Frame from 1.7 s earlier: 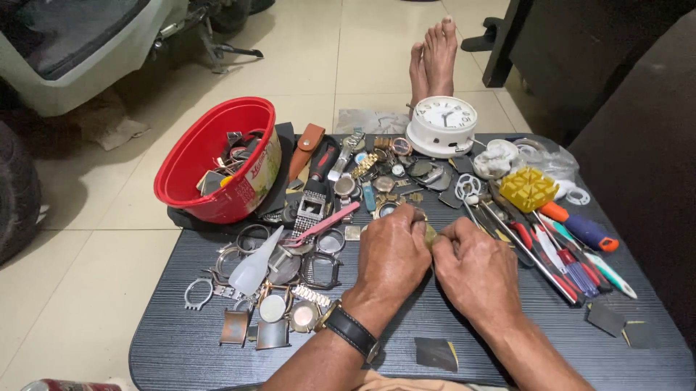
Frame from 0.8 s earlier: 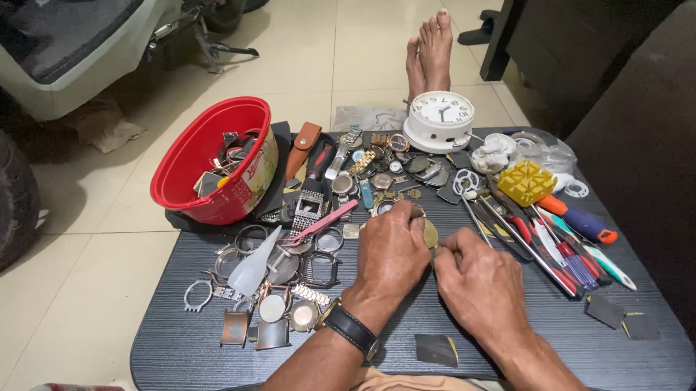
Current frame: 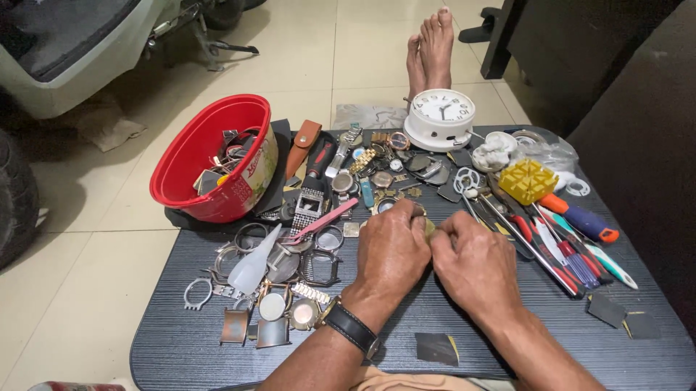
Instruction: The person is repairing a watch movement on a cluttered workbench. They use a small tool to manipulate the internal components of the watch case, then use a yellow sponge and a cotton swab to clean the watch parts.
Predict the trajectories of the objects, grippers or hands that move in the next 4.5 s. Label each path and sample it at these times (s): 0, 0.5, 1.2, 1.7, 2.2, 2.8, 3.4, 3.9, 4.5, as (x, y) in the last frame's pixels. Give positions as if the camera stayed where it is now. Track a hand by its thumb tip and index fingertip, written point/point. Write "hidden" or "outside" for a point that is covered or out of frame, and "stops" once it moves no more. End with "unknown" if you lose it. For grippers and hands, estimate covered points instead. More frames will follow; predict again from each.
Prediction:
left hand: (418, 221)/(423, 218) (415, 223)/(416, 218) (415, 225)/(416, 220) (416, 224)/(417, 221) (416, 224)/(417, 219) (416, 220)/(416, 219) (420, 230)/(418, 205) (420, 226)/(418, 221) (422, 226)/(420, 219)
right hand: (439, 238)/(438, 243) (441, 248)/(442, 255) (441, 253)/(440, 258) (442, 240)/(445, 249) (440, 246)/(441, 255) (440, 236)/(443, 247) (446, 244)/(447, 251) (446, 249)/(447, 255) (444, 241)/(446, 252)

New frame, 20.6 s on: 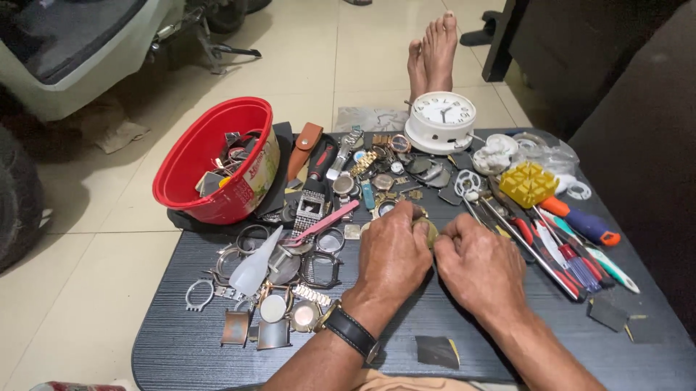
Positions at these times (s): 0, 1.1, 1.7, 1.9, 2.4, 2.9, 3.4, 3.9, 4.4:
right hand: (444, 243)/(445, 244) (446, 249)/(444, 244) (448, 251)/(448, 254) (448, 249)/(448, 248) (447, 260)/(447, 261) (447, 248)/(449, 251) (449, 252)/(449, 257) stops

